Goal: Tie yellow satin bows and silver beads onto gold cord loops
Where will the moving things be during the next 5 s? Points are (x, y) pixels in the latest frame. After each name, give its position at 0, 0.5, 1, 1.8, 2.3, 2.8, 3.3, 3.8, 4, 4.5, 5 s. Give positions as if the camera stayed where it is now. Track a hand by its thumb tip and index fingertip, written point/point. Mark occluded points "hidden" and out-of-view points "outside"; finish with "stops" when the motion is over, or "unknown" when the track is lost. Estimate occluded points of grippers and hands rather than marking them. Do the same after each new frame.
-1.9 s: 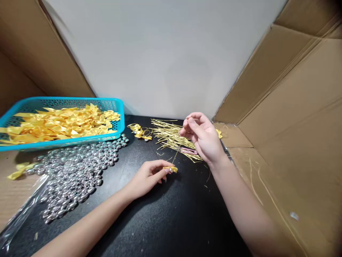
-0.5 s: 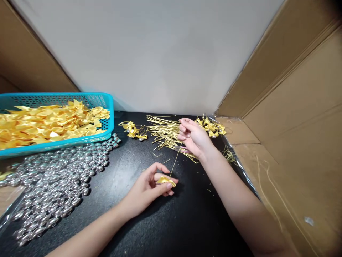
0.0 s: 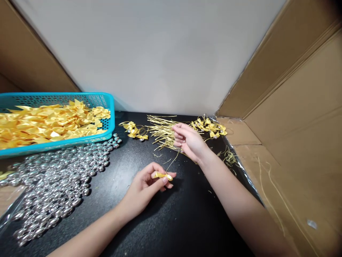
yellow satin bow with silver bead and cord: (164, 176) (152, 165) (152, 166) (164, 189) (164, 193) (164, 179) (163, 182) (165, 185) (165, 183) (163, 184) (161, 179)
left hand: (169, 177)/(164, 178) (160, 166)/(154, 160) (158, 166)/(155, 167) (166, 190)/(168, 193) (168, 192)/(170, 197) (164, 178)/(167, 178) (167, 184)/(166, 183) (169, 187)/(168, 185) (169, 185)/(168, 182) (162, 187)/(171, 185) (158, 188)/(163, 178)
right hand: (172, 127)/(177, 131) (158, 167)/(159, 165) (169, 136)/(166, 138) (175, 134)/(175, 132) (176, 132)/(177, 130) (177, 130)/(177, 130) (175, 130)/(175, 131) (172, 131)/(174, 132) (171, 133)/(173, 134) (175, 129)/(176, 130) (171, 137)/(171, 139)

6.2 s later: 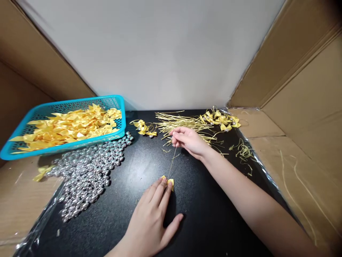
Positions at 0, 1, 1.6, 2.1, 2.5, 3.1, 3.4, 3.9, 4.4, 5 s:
yellow satin bow with silver bead and cord: (168, 183) (182, 203) (180, 207) stops
gold cord strand: hidden hidden hidden hidden hidden hidden (216, 157) (172, 138) (211, 151) (195, 151)
pink thread snips: hidden (196, 146) (191, 143) (206, 129) (216, 118) (196, 131) (194, 131) hidden hidden hidden
left hand: (177, 212)/(172, 184) (190, 236)/(189, 206) (172, 162)/(176, 154) (172, 147)/(173, 141) (186, 132)/(185, 135) (215, 160)/(210, 162) (210, 157)/(209, 162) (172, 131)/(169, 144) (138, 135)/(127, 146) (169, 136)/(170, 140)
right hand: (172, 134)/(171, 135) (186, 128)/(186, 129) (192, 147)/(192, 143) (202, 136)/(202, 134) (212, 124)/(213, 121) (194, 131)/(195, 127) (193, 131)/(192, 127) (176, 135)/(172, 134) (178, 138)/(180, 142) (168, 145)/(175, 151)

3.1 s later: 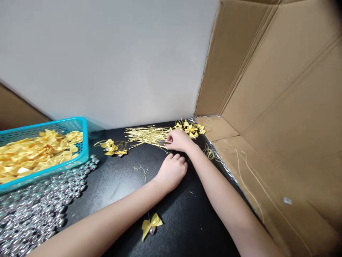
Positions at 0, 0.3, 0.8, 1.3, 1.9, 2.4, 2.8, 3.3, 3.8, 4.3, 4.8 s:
gold cord strand: hidden (185, 165) (135, 156) (171, 163) (155, 166) (133, 155) (134, 170) (131, 165) (129, 149) (122, 150) (125, 158)
left hand: (186, 168)/(183, 171) (180, 167)/(180, 172) (134, 150)/(132, 163) (101, 159)/(87, 173) (129, 155)/(132, 160) (118, 161)/(119, 163) (134, 184)/(135, 178) (121, 170)/(121, 178) (121, 155)/(122, 159) (117, 154)/(114, 157) (115, 159)/(115, 158)
right hand: (166, 143)/(167, 139) (166, 144)/(165, 140) (140, 152)/(136, 152) (141, 155)/(144, 159) (127, 165)/(136, 169) (149, 152)/(149, 158) (139, 165)/(141, 169) (146, 162)/(144, 167) (141, 154)/(139, 156) (129, 149)/(137, 145) (125, 152)/(133, 150)

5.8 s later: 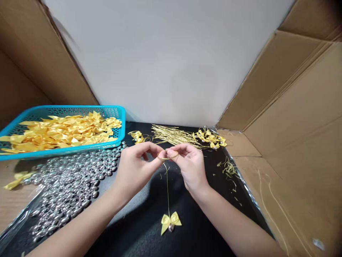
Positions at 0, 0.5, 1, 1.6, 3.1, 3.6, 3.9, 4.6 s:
yellow satin bow with silver bead and cord: (170, 222) (170, 222) (173, 222) (174, 214) (170, 211) (172, 213) (170, 215) (168, 202)
gold cord strand: (168, 158) (175, 192) (174, 231) (178, 233) (173, 218) (174, 219) (171, 219) (167, 212)
left hand: (165, 152)/(163, 156) (168, 196)/(168, 195) (169, 221)/(170, 221) (172, 216)/(175, 226) (168, 217)/(159, 223) (167, 219)/(163, 226) (166, 217)/(162, 227) (167, 207)/(151, 202)
right hand: (167, 151)/(172, 150) (172, 195)/(180, 191) (176, 223)/(178, 219) (178, 218)/(179, 217) (177, 219)/(169, 218) (178, 216)/(175, 226) (175, 217)/(175, 220) (176, 225)/(182, 230)

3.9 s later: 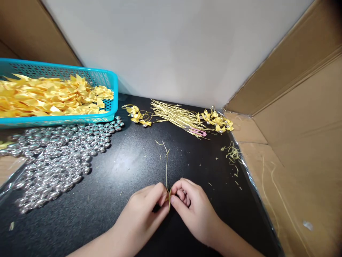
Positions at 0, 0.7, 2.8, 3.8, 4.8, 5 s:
yellow satin bow with silver bead and cord: (169, 198) (167, 187) (100, 138) (117, 150) (162, 163) (171, 156)
gold cord strand: (169, 201) (166, 195) (83, 147) (109, 156) (143, 175) (167, 170)
left hand: (164, 199)/(159, 210) (165, 189)/(148, 184) (94, 144)/(56, 154) (110, 149)/(85, 164) (155, 159)/(116, 157) (160, 157)/(127, 165)
right hand: (173, 198)/(173, 201) (175, 210)/(181, 215) (237, 154)/(232, 156) (211, 160)/(211, 141) (151, 181)/(171, 173) (154, 164)/(170, 167)

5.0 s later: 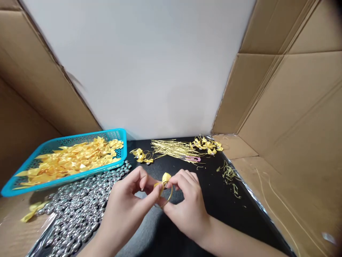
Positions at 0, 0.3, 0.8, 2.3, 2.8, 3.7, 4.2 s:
yellow satin bow with silver bead and cord: (165, 181) (163, 179) (160, 178) (152, 168) (154, 170) (157, 171) (160, 176)
gold cord strand: (167, 194) (163, 198) (152, 185) (147, 176) (149, 178) (147, 182) (148, 182)
left hand: (161, 185)/(140, 194) (160, 183)/(142, 191) (156, 179)/(140, 181) (150, 173)/(153, 169) (152, 171)/(150, 168) (154, 174)/(155, 170) (157, 177)/(159, 175)
right hand: (158, 192)/(170, 192) (166, 185)/(166, 191) (166, 185)/(167, 190) (191, 150)/(195, 153) (185, 160)/(187, 161) (177, 167)/(180, 168) (173, 174)/(174, 176)

